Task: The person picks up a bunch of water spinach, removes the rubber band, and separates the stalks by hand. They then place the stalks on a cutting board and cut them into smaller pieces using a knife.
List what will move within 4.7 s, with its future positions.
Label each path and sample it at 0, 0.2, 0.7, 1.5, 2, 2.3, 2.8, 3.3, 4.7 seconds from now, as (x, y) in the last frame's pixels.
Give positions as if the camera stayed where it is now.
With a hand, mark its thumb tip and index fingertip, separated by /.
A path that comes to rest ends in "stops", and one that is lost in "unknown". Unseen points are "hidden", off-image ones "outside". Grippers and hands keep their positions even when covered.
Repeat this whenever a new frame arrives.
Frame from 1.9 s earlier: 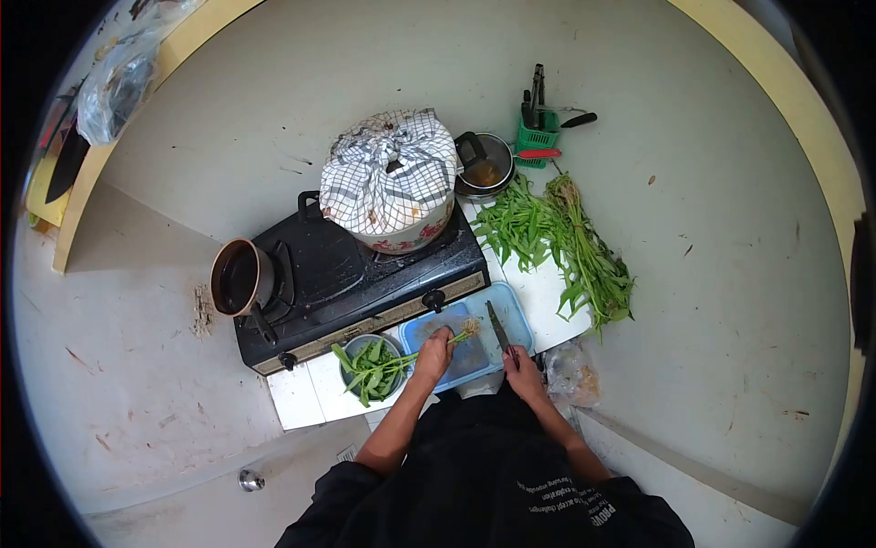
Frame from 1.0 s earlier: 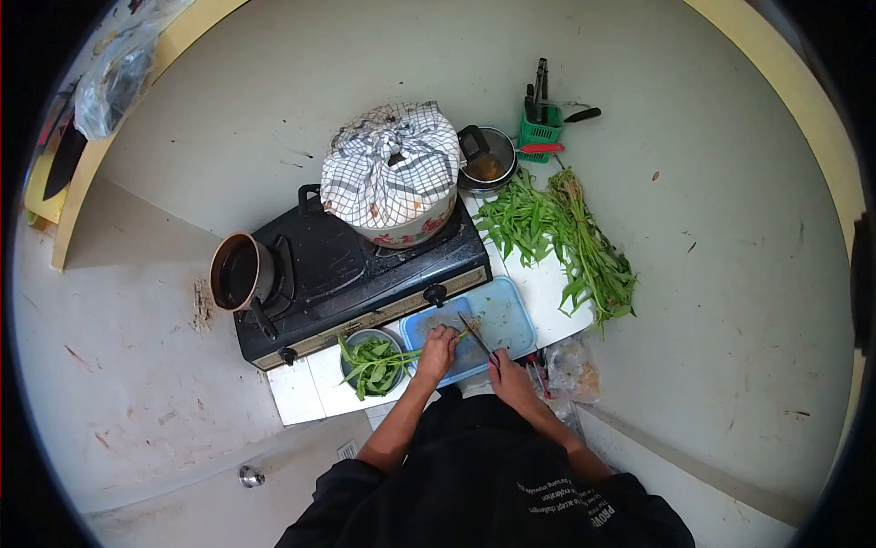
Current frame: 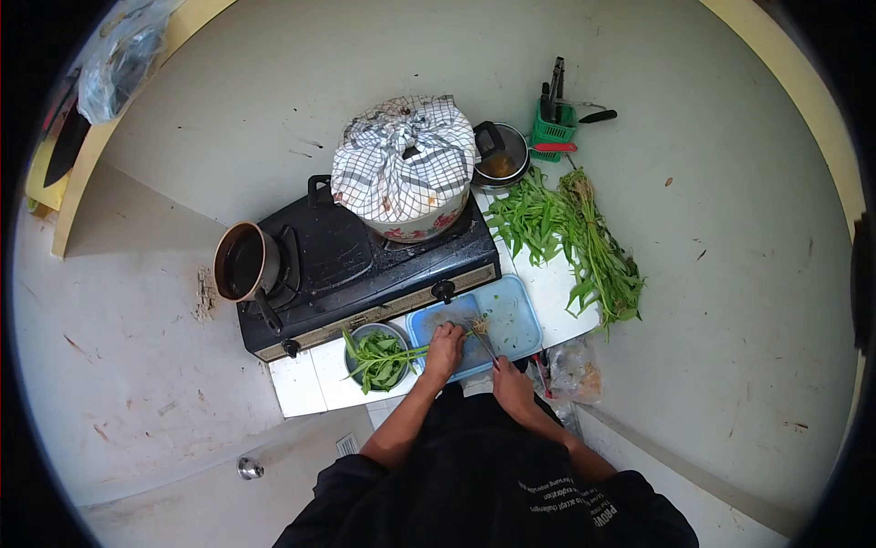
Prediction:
red-handled kitchen knife: (486, 345) (483, 340) (484, 344) (487, 346) (486, 348) (487, 339) (498, 324) (476, 313) (539, 320)
water spinach root ends: (479, 325) (482, 320) (482, 320) (482, 320) (482, 320) (482, 320) (482, 320) (487, 320) (607, 383)
left hand: (463, 337)/(462, 334) (463, 337)/(461, 334) (464, 337)/(462, 335) (463, 336)/(460, 336) (462, 337)/(460, 335) (463, 334)/(460, 334) (461, 328)/(455, 315) (464, 342)/(466, 340) (510, 341)/(502, 344)
right hand: (494, 369)/(500, 363) (489, 363)/(496, 357) (491, 366)/(498, 362) (494, 375)/(500, 369) (495, 377)/(503, 372) (493, 363)/(499, 358) (497, 347)/(495, 348) (482, 328)/(484, 312) (606, 389)/(615, 389)

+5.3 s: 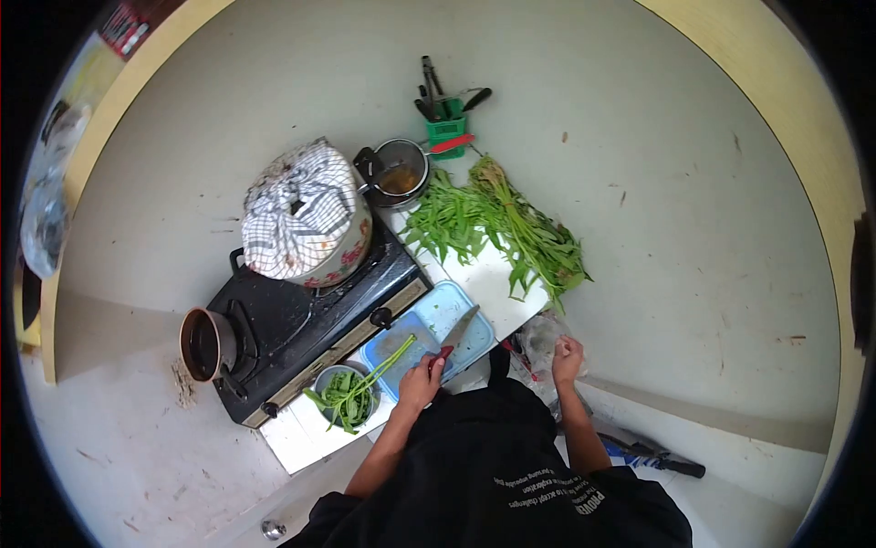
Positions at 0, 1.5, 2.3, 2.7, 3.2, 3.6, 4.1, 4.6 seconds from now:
red-handled kitchen knife: (454, 336) (397, 364) (386, 359) (383, 382) stops
water spinach stalk: (368, 381) (348, 369) (349, 327) (403, 332) (436, 315) (431, 309) (453, 289) (453, 289)
water spinach stalk: (371, 382) (356, 369) (356, 368) (367, 361) stops
left hand: (441, 362)/(432, 361) (400, 381)/(385, 373) (394, 367)/(377, 361) (411, 342)/(414, 341) (440, 345)/(439, 341) (424, 331)/(420, 333) (435, 316)/(426, 304) (429, 305)/(420, 294)
right hand: (557, 343)/(562, 336) (388, 347)/(385, 340) (405, 343)/(406, 338) (447, 361)/(449, 352) (466, 346)/(466, 348) (461, 343)/(464, 344) (478, 332)/(480, 330) (478, 332)/(480, 331)

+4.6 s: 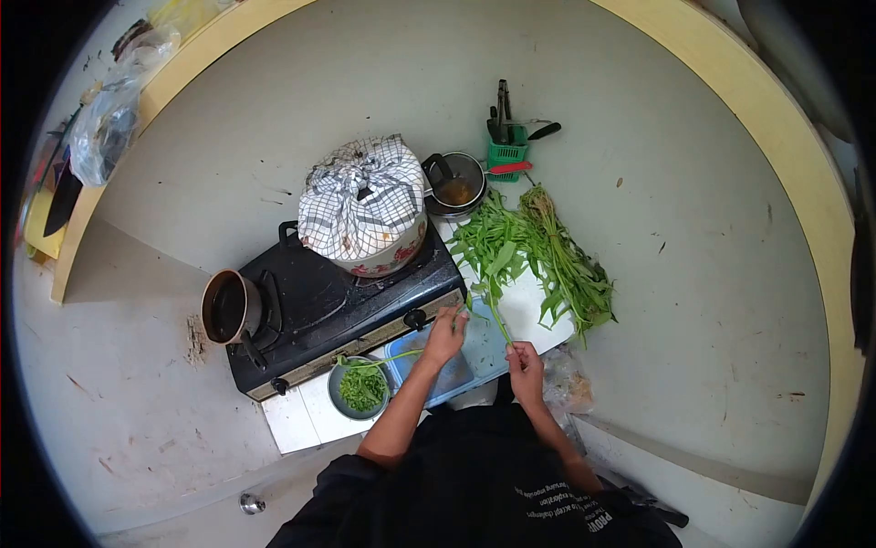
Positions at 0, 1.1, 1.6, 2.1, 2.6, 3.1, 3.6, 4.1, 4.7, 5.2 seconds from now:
water spinach stalk: (493, 304) (491, 309) (481, 320) (496, 307) (500, 305) (486, 320) (519, 308) (498, 308) (503, 310) (522, 308)
left hand: (466, 315)/(458, 304) (480, 329)/(481, 320) (463, 325)/(460, 322) (458, 316)/(458, 306) (480, 308)/(478, 299) (460, 301)/(460, 298) (464, 302)/(465, 292) (480, 298)/(493, 284) (473, 300)/(474, 293) (453, 280)/(452, 278)
right hand: (509, 349)/(510, 348) (507, 353)/(507, 352) (502, 354)/(500, 356) (516, 350)/(509, 352) (520, 347)/(512, 349) (511, 350)/(505, 351) (536, 349)/(533, 348) (527, 351)/(527, 349) (529, 347)/(529, 346) (543, 349)/(541, 348)

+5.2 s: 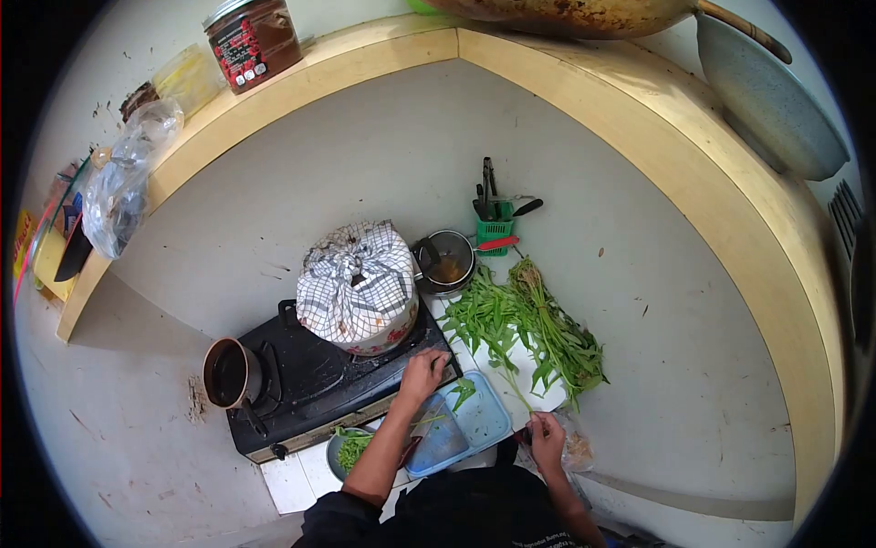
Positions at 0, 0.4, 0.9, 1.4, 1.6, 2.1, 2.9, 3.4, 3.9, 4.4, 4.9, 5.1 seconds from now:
water spinach stalk: (512, 381) (510, 377) (500, 381) (489, 391) (510, 386) (516, 391) (502, 404) (535, 398) (516, 394) (499, 396) (517, 393) (507, 395)
left hand: (444, 358)/(443, 356) (463, 377)/(462, 371) (474, 376)/(475, 369) (456, 369)/(453, 367) (450, 367)/(453, 364) (479, 387)/(473, 369) (473, 384)/(468, 387) (455, 371)/(454, 368) (475, 388)/(474, 373) (480, 391)/(480, 384) (458, 377)/(459, 373) (460, 384)/(460, 378)
right hand: (533, 418)/(532, 417) (531, 413)/(524, 414) (524, 416)/(518, 418) (518, 421)/(512, 421) (532, 424)/(523, 425) (534, 425)/(522, 427) (530, 430)/(520, 433) (543, 424)/(531, 428) (528, 419)/(515, 425) (518, 419)/(506, 427) (528, 419)/(517, 423) (519, 418)/(510, 420)

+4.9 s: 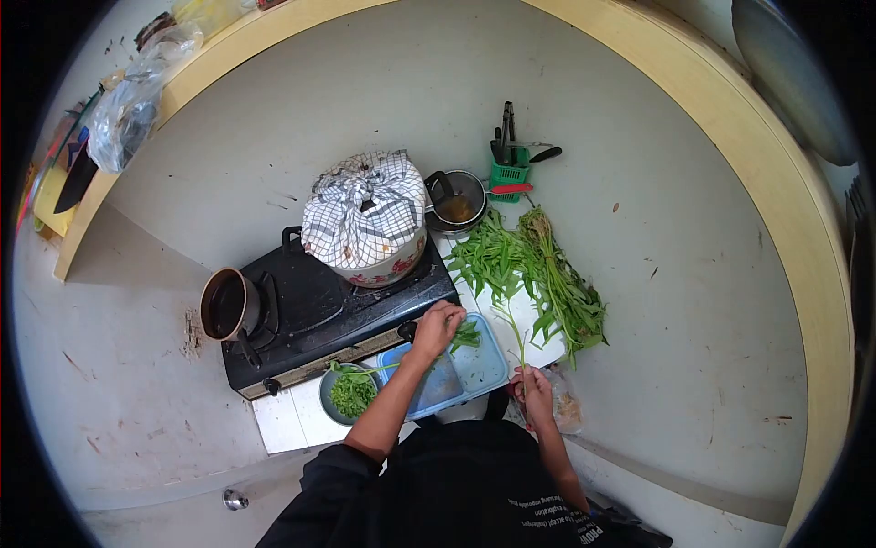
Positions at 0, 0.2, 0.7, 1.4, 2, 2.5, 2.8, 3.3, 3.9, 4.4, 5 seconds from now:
water spinach stalk: (519, 338) (508, 339) (428, 364) (369, 406) (368, 384) (380, 362) (374, 368) stops
water spinach stalk: (383, 367) (383, 367) (383, 367) (370, 371) (407, 343) (445, 331) (447, 337) (443, 347) (508, 336) (510, 341) (491, 337)
left hand: (461, 316)/(461, 312) (461, 324)/(462, 318) (447, 377)/(450, 366) (380, 404)/(381, 401) (385, 381)/(384, 376) (376, 363)/(372, 356) (402, 346)/(395, 336) (420, 342)/(419, 335) (415, 328)/(416, 324) (456, 323)/(458, 312) (459, 326)/(459, 322)
right hand: (527, 367)/(515, 371) (518, 365)/(509, 367) (457, 381)/(457, 376) (399, 370)/(393, 361) (432, 356)/(433, 348) (466, 363)/(467, 357) (469, 368)/(472, 361) (470, 372)/(472, 366) (513, 367)/(513, 360) (515, 370)/(513, 364) (504, 370)/(502, 364)

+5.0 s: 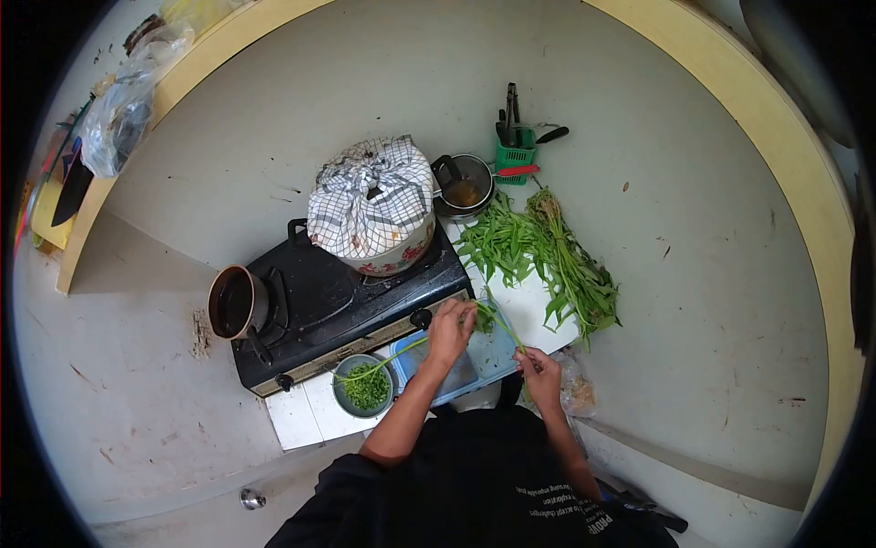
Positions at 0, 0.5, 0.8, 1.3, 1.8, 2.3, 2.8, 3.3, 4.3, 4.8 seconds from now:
water spinach stalk: (505, 322) (523, 325) (527, 319) (517, 319) (496, 330) (520, 320) (512, 327) (495, 334) (528, 325) (518, 324)
left hand: (472, 312)/(473, 307) (446, 292)/(446, 290) (470, 306)/(470, 298) (480, 304)/(479, 299) (446, 294)/(442, 293) (469, 314)/(470, 300) (482, 310)/(488, 296) (464, 298)/(467, 292) (468, 311)/(465, 300) (501, 333)/(504, 317)
right hand: (519, 355)/(518, 349) (534, 356)/(532, 351) (538, 350)/(535, 346) (534, 351)/(531, 344) (519, 356)/(517, 350) (536, 352)/(529, 347) (527, 360)/(520, 359) (513, 366)/(507, 368) (540, 361)/(531, 361) (527, 358)/(518, 362)

